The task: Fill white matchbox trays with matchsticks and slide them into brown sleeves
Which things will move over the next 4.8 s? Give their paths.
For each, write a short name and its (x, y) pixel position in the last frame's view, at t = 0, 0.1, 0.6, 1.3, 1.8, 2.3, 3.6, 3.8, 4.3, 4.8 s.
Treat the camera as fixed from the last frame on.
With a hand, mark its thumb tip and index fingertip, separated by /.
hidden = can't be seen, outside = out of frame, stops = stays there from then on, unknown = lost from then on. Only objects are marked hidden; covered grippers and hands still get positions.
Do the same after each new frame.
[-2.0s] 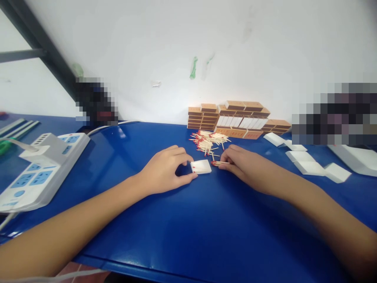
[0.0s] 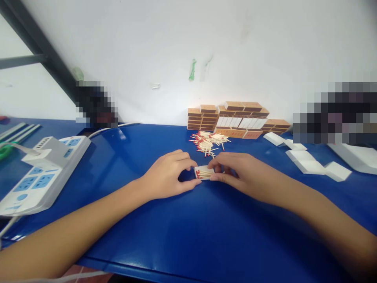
red-tipped matchstick: hidden hidden hidden (224, 173) (222, 161) (205, 165) (204, 170) hidden hidden hidden
red-tipped matchstick: hidden hidden hidden (214, 159) (214, 159) hidden hidden (215, 155) (211, 163) (206, 171)
right hand: (212, 174)/(210, 174) (212, 175)/(210, 176) (212, 173)/(214, 179) (228, 172)/(231, 172) (223, 161)/(220, 163) (206, 164)/(205, 166) (210, 165)/(210, 169) (218, 157)/(220, 159) (215, 161)/(218, 166) (210, 170)/(213, 175)

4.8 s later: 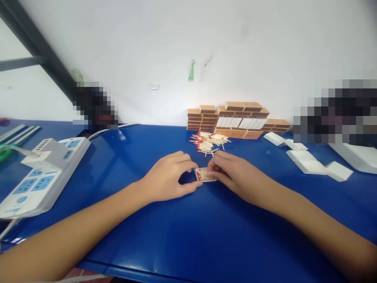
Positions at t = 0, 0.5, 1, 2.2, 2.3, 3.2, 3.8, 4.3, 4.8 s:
right hand: (210, 171)/(212, 176) (222, 155)/(214, 155) (217, 158)/(218, 160) (215, 157)/(214, 155) (218, 156)/(221, 155) (213, 155)/(214, 154) (215, 152)/(218, 155) (214, 153)/(215, 156) (218, 154)/(219, 159)

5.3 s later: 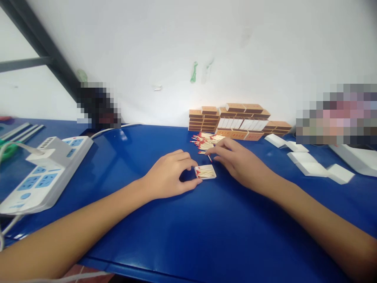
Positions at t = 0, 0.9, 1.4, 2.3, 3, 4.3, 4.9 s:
red-tipped matchstick: (209, 157) (206, 169) hidden hidden hidden hidden hidden
right hand: (216, 157)/(207, 158) (207, 167)/(208, 170) (225, 154)/(229, 155) (206, 159)/(209, 163) (208, 168)/(211, 172) (213, 158)/(210, 153) (213, 155)/(216, 160)

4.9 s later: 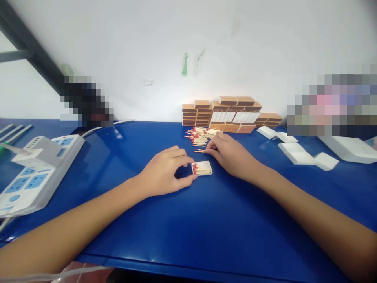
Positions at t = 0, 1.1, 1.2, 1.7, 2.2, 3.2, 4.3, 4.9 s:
small bunch of matchsticks: (201, 151) (210, 155) (211, 154) (201, 165) (202, 167) (202, 168) hidden hidden
right hand: (208, 149)/(210, 154) (217, 153)/(220, 157) (217, 153)/(221, 158) (208, 164)/(210, 169) (210, 162)/(213, 168) (212, 164)/(212, 168) (207, 151)/(208, 152) (207, 148)/(209, 153)

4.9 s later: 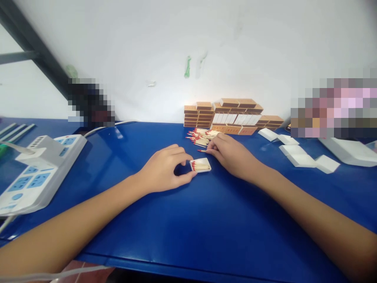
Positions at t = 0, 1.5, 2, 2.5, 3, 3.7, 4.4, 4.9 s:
red-tipped matchstick: (204, 151) (204, 150) (202, 165) (202, 165) hidden hidden hidden hidden
small bunch of matchsticks: hidden hidden hidden hidden hidden (202, 146) (213, 155) (214, 156)
right hand: (209, 149)/(210, 153) (206, 150)/(208, 154) (202, 162)/(204, 165) (203, 162)/(204, 166) (207, 160)/(205, 164) (207, 146)/(210, 150) (217, 153)/(221, 157) (221, 151)/(222, 156)

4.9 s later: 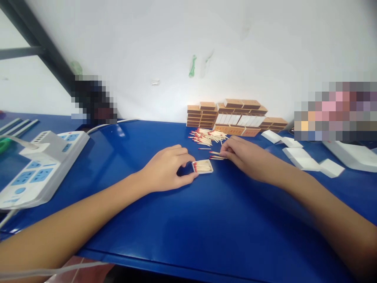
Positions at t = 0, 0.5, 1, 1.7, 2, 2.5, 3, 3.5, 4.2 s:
small bunch of matchsticks: (216, 156) (204, 165) (203, 167) (203, 168) (203, 167) hidden hidden hidden hidden
red-tipped matchstick: hidden hidden hidden hidden hidden (215, 158) (213, 158) (203, 167) (203, 167)
right hand: (224, 151)/(225, 156) (210, 164)/(212, 167) (209, 164)/(210, 167) (210, 168)/(207, 170) (208, 169)/(206, 172) (216, 155)/(220, 155) (215, 157)/(217, 160) (208, 167)/(209, 171) (211, 168)/(214, 172)

